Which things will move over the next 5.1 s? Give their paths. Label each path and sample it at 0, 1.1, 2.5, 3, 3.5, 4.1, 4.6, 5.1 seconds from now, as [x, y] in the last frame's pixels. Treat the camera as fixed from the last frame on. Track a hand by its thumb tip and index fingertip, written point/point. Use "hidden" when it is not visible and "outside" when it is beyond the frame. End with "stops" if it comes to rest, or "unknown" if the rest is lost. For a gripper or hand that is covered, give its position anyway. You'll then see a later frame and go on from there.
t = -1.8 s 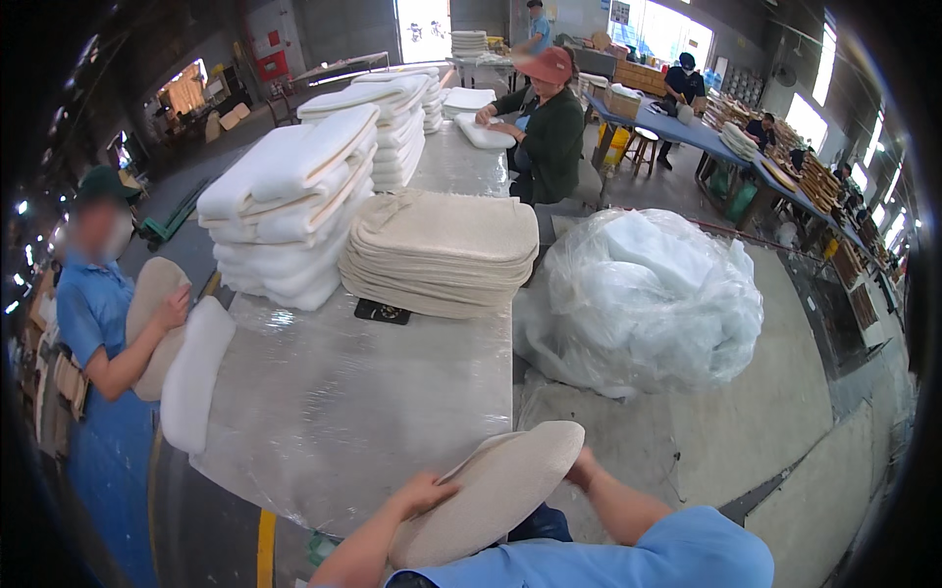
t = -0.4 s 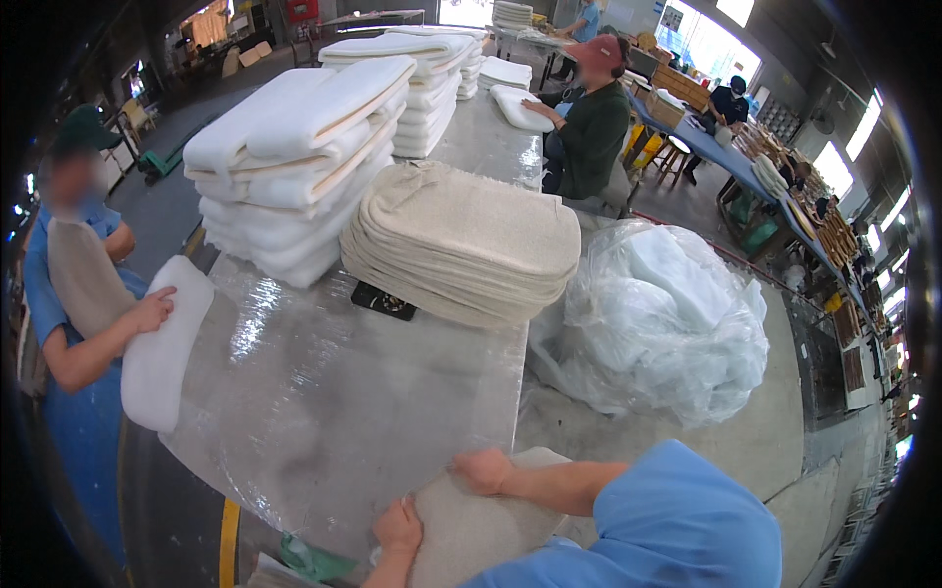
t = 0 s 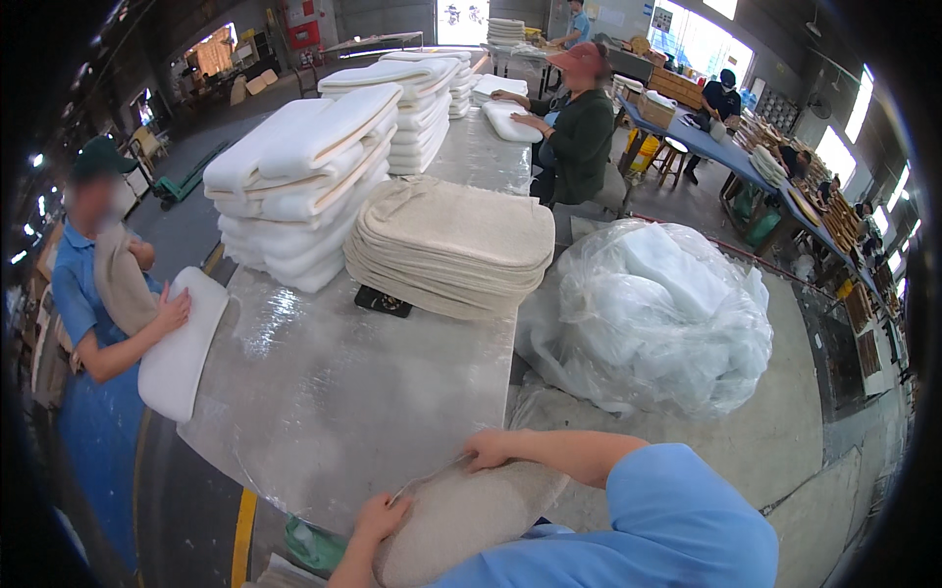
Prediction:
padded cushion panel in beige fabric cover: [468, 517] [465, 519] [477, 512] [489, 509] [492, 509] [471, 511] stops
left hand: [405, 497]/[396, 509] [373, 530]/[354, 521] [392, 546]/[390, 559] [386, 539]/[382, 555] [384, 541]/[388, 556] [347, 539]/[377, 538] [382, 541]/[390, 553] [373, 535]/[377, 556]
right hand: [464, 463]/[465, 457] [461, 517]/[447, 506] [526, 464]/[552, 468] [518, 458]/[550, 466] [509, 455]/[534, 467] [515, 437]/[521, 456] [528, 466]/[548, 449] [521, 468]/[549, 466]

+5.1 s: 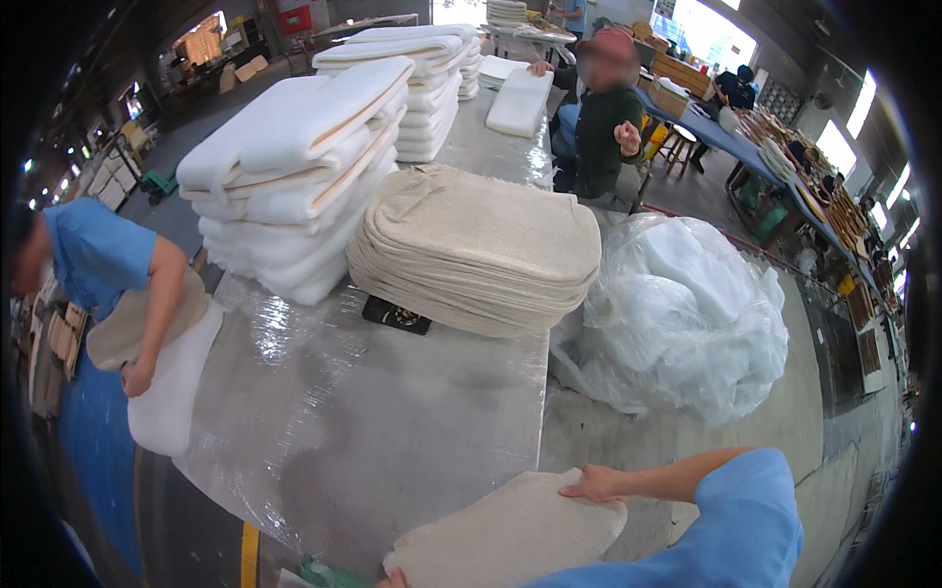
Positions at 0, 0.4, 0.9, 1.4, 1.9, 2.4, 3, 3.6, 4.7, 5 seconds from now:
padded cushion panel in beige fabric cover: [508, 535] [510, 526] [501, 536] [506, 547] [493, 543] [486, 517] [481, 492] [470, 496] [456, 490] [466, 487]
left hand: [398, 565]/[401, 582] [395, 551]/[395, 564] [404, 585]/outside [402, 570]/[399, 586] [397, 540]/[411, 541] [443, 586]/[395, 534] [334, 441]/[323, 424] [403, 376]/[433, 373] [408, 378]/[413, 362] [415, 389]/[395, 362]
right hand: [556, 491]/[581, 483] [547, 481]/[560, 486] [567, 501]/[573, 482] [558, 503]/[581, 491] [557, 474]/[568, 482] [574, 453]/[558, 445] [588, 513]/[564, 482] outside/[541, 585] [431, 385]/[430, 380] [411, 363]/[405, 365]

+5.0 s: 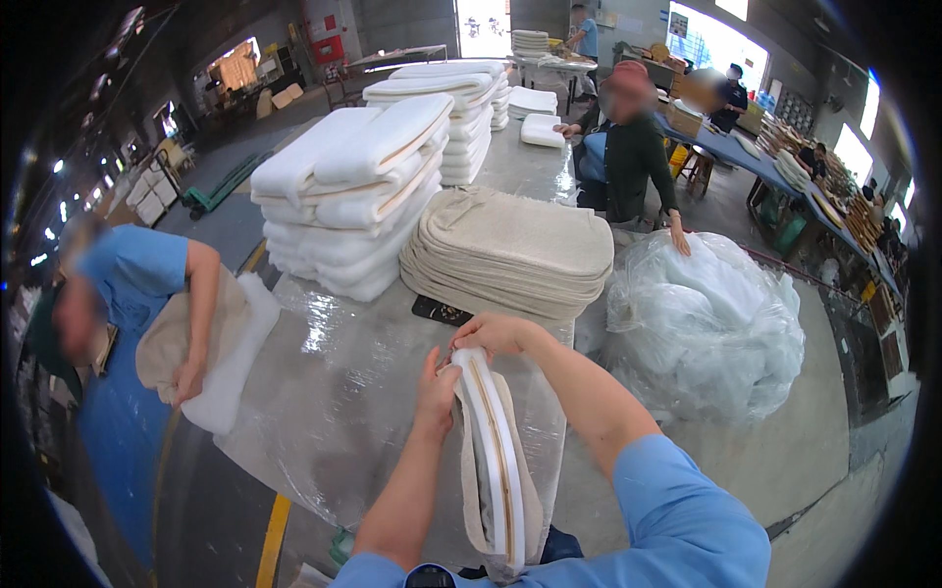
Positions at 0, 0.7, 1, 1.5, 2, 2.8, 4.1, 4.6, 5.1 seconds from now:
padded cushion panel in beige fabric cover: [497, 459] [491, 478] [492, 470] [480, 473] [470, 449] [467, 448] [471, 409] [468, 408] [466, 420]
left hand: [458, 366]/[440, 348] [463, 370]/[437, 358] [468, 370]/[449, 356] [426, 373]/[438, 364] [418, 390]/[427, 383] [432, 377]/[435, 369] [440, 371]/[454, 369] [403, 369]/[426, 364] [423, 321]/[435, 312]
right hand: [455, 346]/[449, 349] [446, 360]/[451, 358] [445, 356]/[447, 353] [439, 359]/[439, 358] [438, 374]/[439, 375] [439, 356]/[437, 355] [464, 356]/[460, 364] [484, 335]/[470, 354] [460, 291]/[432, 288]

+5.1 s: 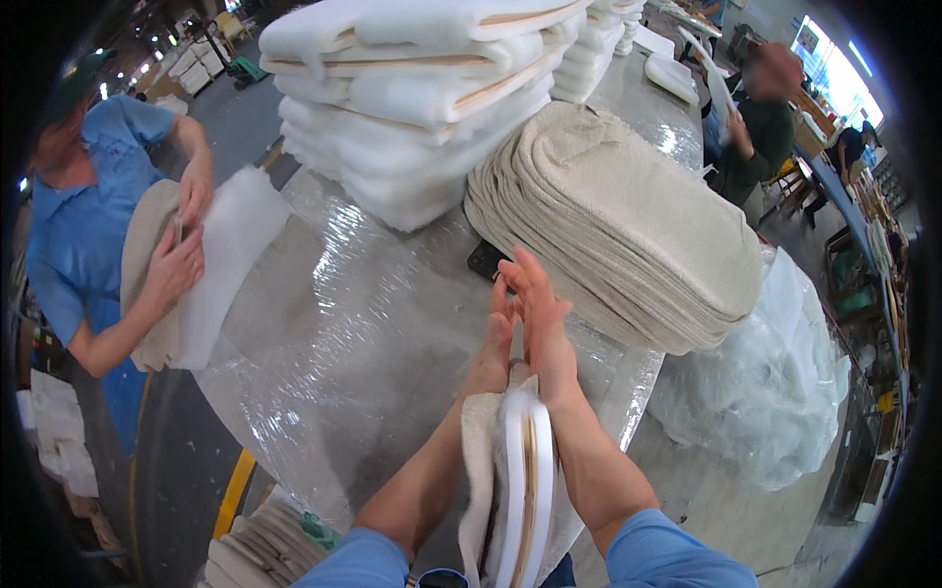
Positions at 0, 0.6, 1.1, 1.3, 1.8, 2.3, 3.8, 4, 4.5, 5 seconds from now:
padded cushion panel in beige fabric cover: [512, 485] [516, 492] [529, 497] [533, 495] [536, 494] [535, 536] [518, 516] [524, 516] [515, 503] [524, 522]
left hand: [490, 308]/[507, 282] [498, 294]/[502, 278] [540, 428]/[519, 335] [559, 417]/[536, 334] [560, 406]/[555, 345] [565, 426]/[579, 405] [321, 516]/[319, 519] [295, 513]/[296, 520] outside/[472, 546] outside/[469, 561]
right hand: [576, 300]/[518, 255] [573, 372]/[544, 287] [541, 403]/[540, 347] [548, 379]/[539, 360] [624, 384]/[612, 377] [570, 430]/[560, 405] [495, 435]/[506, 400] [502, 431]/[513, 396] [505, 412]/[565, 353] [514, 422]/[572, 362]

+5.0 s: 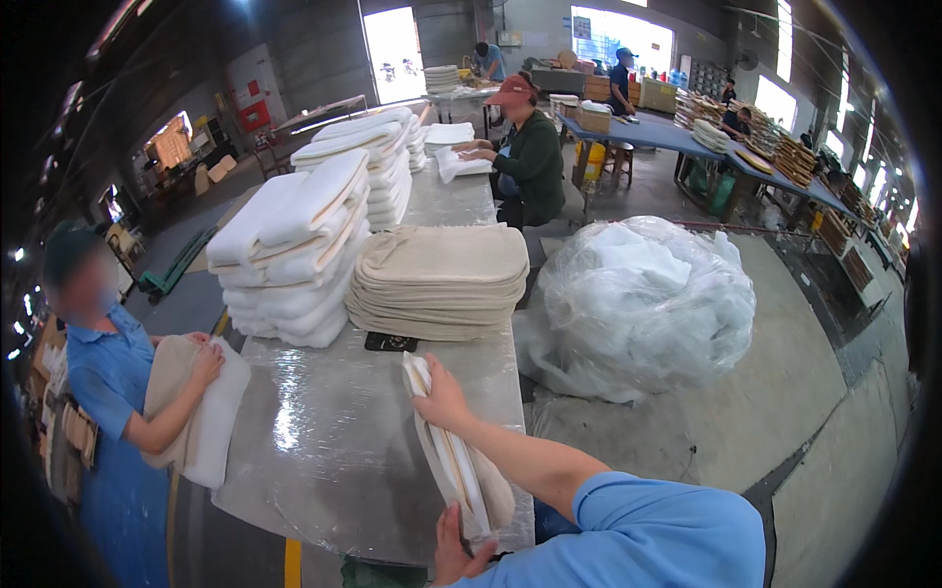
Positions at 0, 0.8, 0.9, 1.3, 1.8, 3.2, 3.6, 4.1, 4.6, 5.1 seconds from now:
padded cushion panel in beige fabric cover: [459, 453] [468, 452] [466, 456] [466, 447] [472, 452] [462, 445] [454, 436] [454, 425] [449, 415] [442, 409]
left hand: [488, 538]/[444, 501] [451, 413]/[411, 394] [449, 412]/[408, 394] [441, 398]/[412, 380] [432, 386]/[421, 374] [407, 364]/[421, 366] [404, 375]/[415, 372] [419, 365]/[415, 365] [405, 332]/[420, 337] [442, 352]/[452, 364]
right hand: [417, 397]/[431, 352] [411, 354]/[411, 353] [407, 356]/[407, 358] [412, 356]/[413, 354] [422, 354]/[420, 354] [420, 356]/[421, 360] [424, 364]/[421, 369] [428, 359]/[419, 353] [417, 368]/[417, 367] [419, 380]/[422, 382]

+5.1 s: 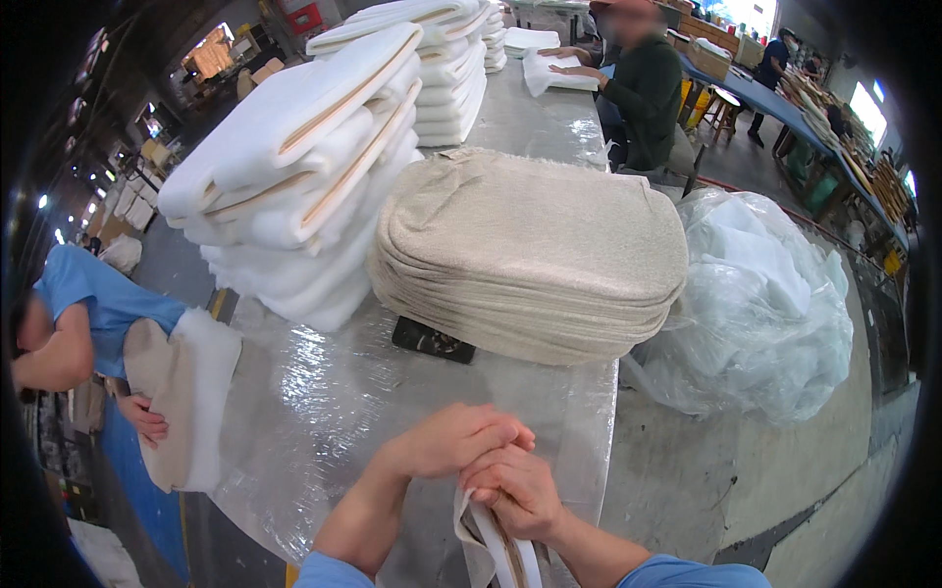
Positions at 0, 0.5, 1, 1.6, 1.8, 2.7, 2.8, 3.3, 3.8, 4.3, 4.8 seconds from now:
padded cushion panel in beige fabric cover: [500, 544] [498, 536] [496, 543] [508, 536] [497, 526] [482, 519] [487, 512] [475, 518] [473, 528] [483, 532] [483, 531]
left hand: [515, 430]/[527, 437] [444, 387]/[499, 411] [451, 417]/[502, 442] [489, 442]/[520, 446] [465, 417]/[501, 434] [415, 387]/[445, 364] [404, 377]/[428, 350] [424, 352]/[427, 321] [389, 396]/[410, 372] [452, 471]/[428, 424] [433, 460]/[439, 429]
right hand: [469, 492]/[473, 488] [470, 483]/[473, 479] [484, 509]/[480, 506] [480, 532]/[481, 530] [489, 547]/[485, 545] [521, 362]/[473, 367] [496, 299]/[446, 309] [495, 381]/[445, 312] [458, 422]/[427, 369] [450, 462]/[432, 399] [453, 447]/[447, 433]

